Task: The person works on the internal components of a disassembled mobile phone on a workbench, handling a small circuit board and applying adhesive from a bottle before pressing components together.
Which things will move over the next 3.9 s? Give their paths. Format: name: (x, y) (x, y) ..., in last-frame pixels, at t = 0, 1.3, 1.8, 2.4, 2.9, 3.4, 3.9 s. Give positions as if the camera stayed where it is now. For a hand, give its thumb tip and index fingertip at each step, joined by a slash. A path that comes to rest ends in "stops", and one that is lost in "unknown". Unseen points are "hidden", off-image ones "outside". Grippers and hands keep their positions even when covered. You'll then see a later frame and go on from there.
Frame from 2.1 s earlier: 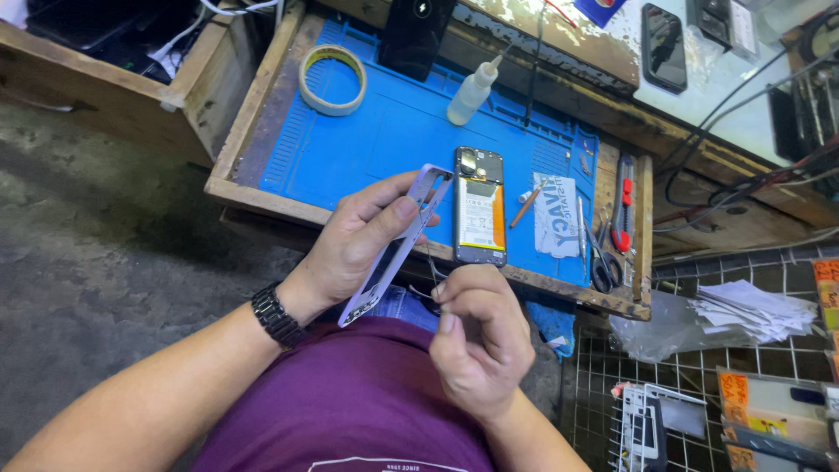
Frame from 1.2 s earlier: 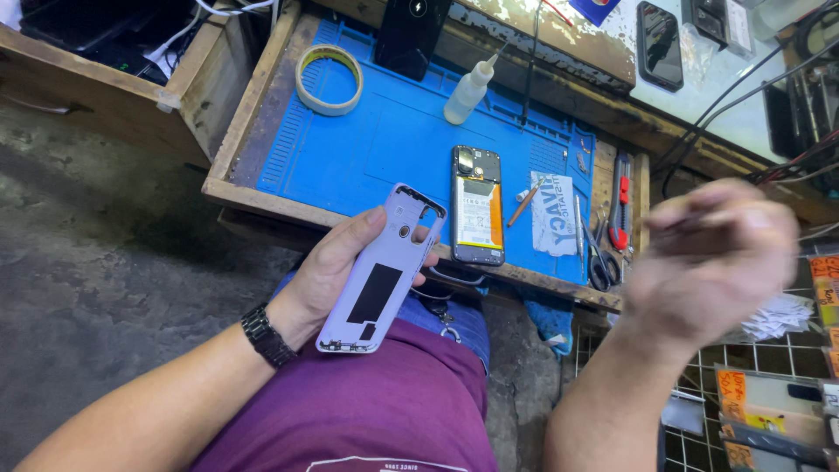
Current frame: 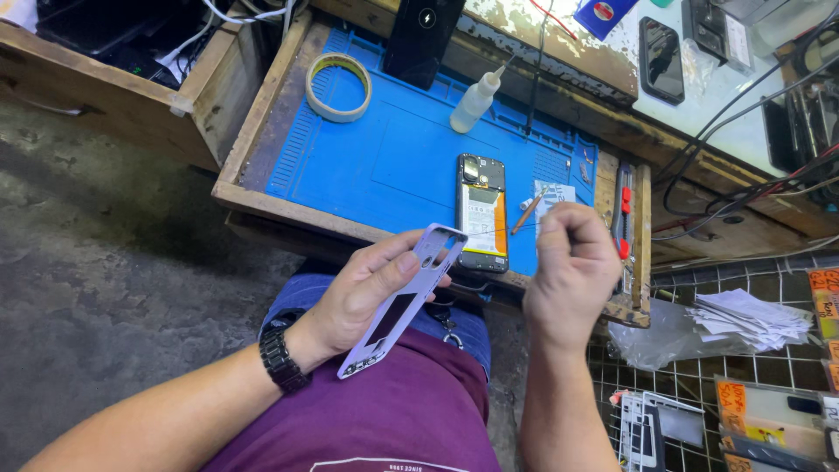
lavender phone back cover: (402, 302) (398, 318) (387, 305) (390, 305) (390, 295) (408, 310) (428, 316)
thin black adhesive strip: (514, 229) (444, 272) (549, 262) hidden hidden hidden hidden
left hand: (409, 257)/(446, 233) (412, 266)/(450, 255) (376, 234)/(434, 250) (379, 243)/(433, 248) (373, 237)/(430, 231) (419, 270)/(446, 217) (436, 283)/(447, 225)
right hand: (547, 219)/(548, 220) (454, 253)/(463, 250) (559, 269)/(551, 277) (484, 261)/(481, 262) (524, 352)/(519, 367) (515, 352)/(514, 344) (447, 287)/(451, 266)

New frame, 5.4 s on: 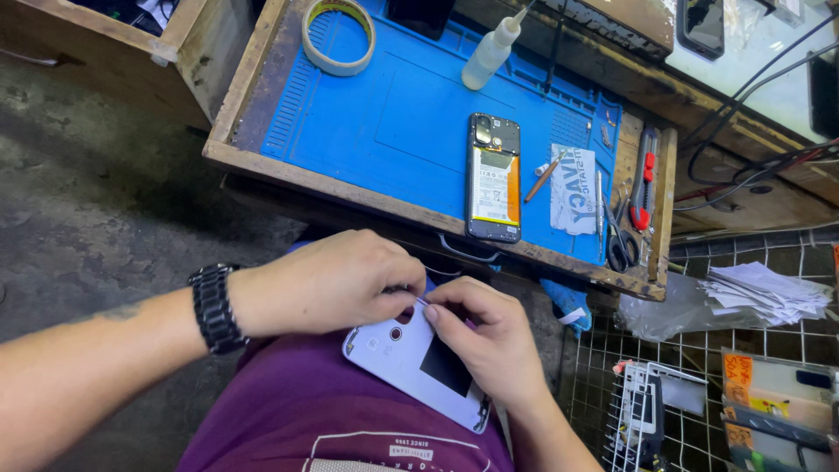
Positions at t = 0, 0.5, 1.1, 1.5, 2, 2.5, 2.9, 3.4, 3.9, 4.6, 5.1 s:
lavender phone back cover: (419, 361) (429, 378) (426, 388) (408, 365) (361, 105) (392, 119) (360, 89) stops
opened phone with exposed battery: (494, 177) (494, 177) (494, 177) (494, 177) (497, 173) (513, 184) (489, 214) (448, 206) (445, 171) (461, 168) (456, 169)
small SIM card tray: hidden hidden hidden hidden hidden hidden (491, 157) (491, 157) (503, 150) (516, 132) (516, 132)
left hand: (412, 306)/(414, 298) (409, 373)/(408, 358) (411, 383)/(385, 386) (393, 335)/(392, 319) (322, 71)/(316, 74) (357, 119)/(333, 96) (454, 228)/(464, 133) (433, 246)/(451, 171) (438, 209)/(442, 141) (449, 200)/(454, 144) (445, 198)/(457, 139)
right hand: (429, 311)/(428, 304) (450, 366)/(451, 352) (441, 377)/(439, 368) (448, 343)/(442, 328) (485, 219)/(535, 188) (506, 231)/(550, 196) (526, 270)/(537, 220) (496, 224)/(506, 167) (508, 159)/(506, 147) (611, 208)/(617, 200) (621, 180)/(629, 167)

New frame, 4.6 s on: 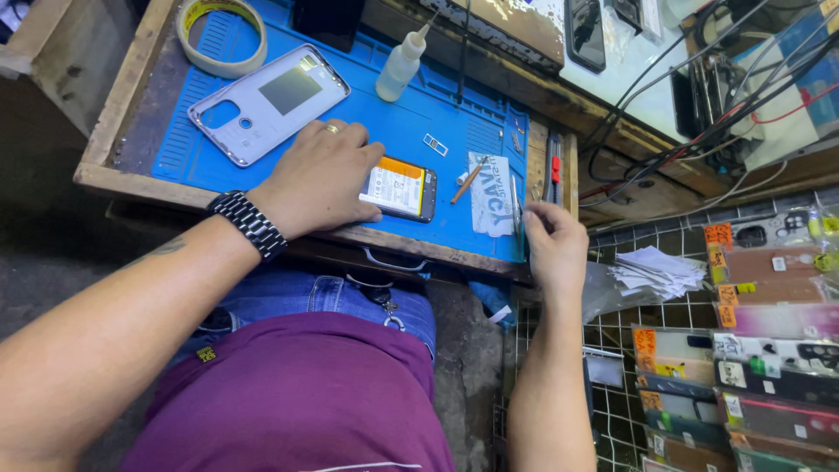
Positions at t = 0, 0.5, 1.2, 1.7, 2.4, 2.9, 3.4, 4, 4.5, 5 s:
opened phone with exposed battery: (383, 185) (376, 187) (361, 164) (379, 172) (385, 202) (381, 197) (377, 201) (378, 201) (372, 199) (372, 199)
slim metal screwdriver: (516, 212) (522, 201) (529, 186) (529, 192) (470, 168) (467, 164) (458, 158) (462, 159) (454, 157) (462, 148)
left hand: (374, 217)/(374, 160) (370, 216)/(377, 155) (340, 122)/(390, 163) (380, 164)/(392, 174) (374, 224)/(383, 173) (374, 221)/(381, 168) (373, 222)/(379, 167) (372, 223)/(378, 169) (434, 178)/(437, 153) (457, 164)/(451, 156)
right hand: (527, 212)/(532, 204) (533, 186)/(539, 173) (529, 187)/(579, 159) (524, 190)/(571, 171) (461, 173)/(500, 143) (452, 164)/(490, 136) (442, 155)/(473, 122) (456, 155)/(482, 117) (443, 152)/(463, 121) (461, 154)/(476, 126)

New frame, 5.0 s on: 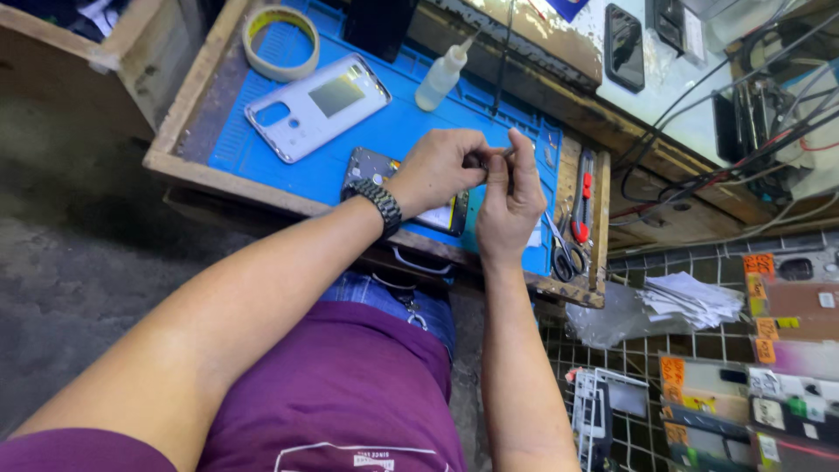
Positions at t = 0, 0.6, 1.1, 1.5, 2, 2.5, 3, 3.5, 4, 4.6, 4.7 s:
slim metal screwdriver: (493, 153) (483, 158) (490, 158) (490, 163) (498, 160) (485, 160) (489, 166) (494, 162) (502, 170) (502, 180) (495, 184)
left hand: (486, 171)/(481, 163) (477, 180)/(482, 151) (468, 189)/(468, 179) (478, 180)/(463, 177) (470, 180)/(470, 167) (375, 204)/(380, 146) (380, 211)/(384, 157) (458, 189)/(454, 187) (459, 188)/(452, 189) (437, 159)/(435, 163) (442, 158)/(438, 162)
right hand: (492, 161)/(508, 134) (488, 156)/(504, 134) (482, 159)/(502, 133) (492, 158)/(505, 135) (482, 158)/(511, 134) (484, 154)/(501, 122) (491, 155)/(511, 127) (496, 163)/(517, 135) (499, 173)/(540, 138) (496, 182)/(528, 152) (492, 180)/(518, 154)

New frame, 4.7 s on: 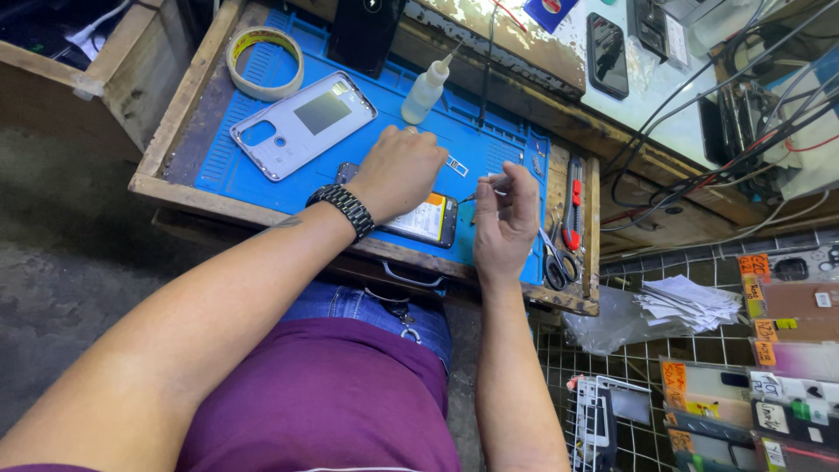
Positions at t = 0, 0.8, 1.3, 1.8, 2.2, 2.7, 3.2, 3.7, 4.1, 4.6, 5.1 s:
lavender phone back cover: (303, 126) (303, 126) (315, 119) (316, 116) (382, 142) (406, 139) (404, 119) stops
plastic squeeze bottle with needle tip: (425, 93) (425, 93) (425, 93) (425, 93) (425, 93) (425, 93) (433, 68) (430, 39) (454, 29) outside outside
slim metal screwdriver: (485, 191) (488, 188) (493, 176) (499, 164) (504, 155) (458, 141) (471, 118) (482, 128) (493, 116) (609, 41) (605, 41)
left hand: (433, 167)/(430, 171) (419, 151)/(424, 143) (330, 148)/(307, 106) (320, 149)/(309, 99) (370, 165)/(395, 114) (404, 155)/(423, 119) (438, 71)/(439, 30) (434, 57)/(430, 22) (452, 61)/(454, 17) (500, 60)/(506, 9) (380, 134)/(402, 89)
right hand: (483, 188)/(506, 162) (485, 185)/(513, 158) (476, 173)/(482, 148) (427, 171)/(420, 144) (481, 150)/(494, 123) (447, 142)/(452, 116) (457, 115)/(462, 96) (467, 121)/(473, 107) (474, 110)/(486, 86) (590, 23)/(606, 15) (588, 32)/(596, 27)

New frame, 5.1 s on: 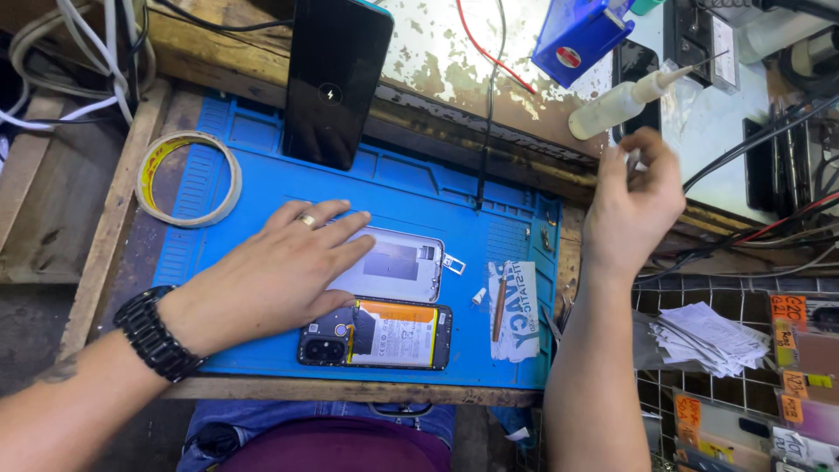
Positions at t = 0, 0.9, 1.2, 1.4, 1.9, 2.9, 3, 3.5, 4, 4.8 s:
lavender phone back cover: (380, 264) (391, 237) stops
opened phone with exposed battery: (375, 334) (375, 334) (384, 343) (376, 331) (369, 312) (344, 299) (344, 299) (344, 299) (372, 314) (364, 311)
slim metal screwdriver: (634, 161) (494, 253) (514, 274) (531, 293) (474, 323) (454, 309) (455, 313) (438, 308) (451, 308) (450, 315)
small SIM card tray: (454, 264) (473, 241) (475, 250) stops
left hand: (345, 301)/(373, 238) (370, 269)/(386, 211) (341, 387)/(370, 321) (336, 365)/(360, 306) (327, 342)/(349, 271) (435, 348)/(438, 313) (445, 331)/(455, 311) (442, 322)/(433, 312) (350, 331)/(355, 279) (313, 349)/(331, 270)
right hand: (613, 148)/(624, 140) (477, 252)/(487, 243) (515, 276)/(521, 244) (534, 289)/(561, 264) (475, 323)/(508, 305) (457, 311)/(466, 296) (455, 310)/(466, 296) (446, 315)/(455, 300) (445, 314)/(466, 288) (455, 316)/(470, 294)

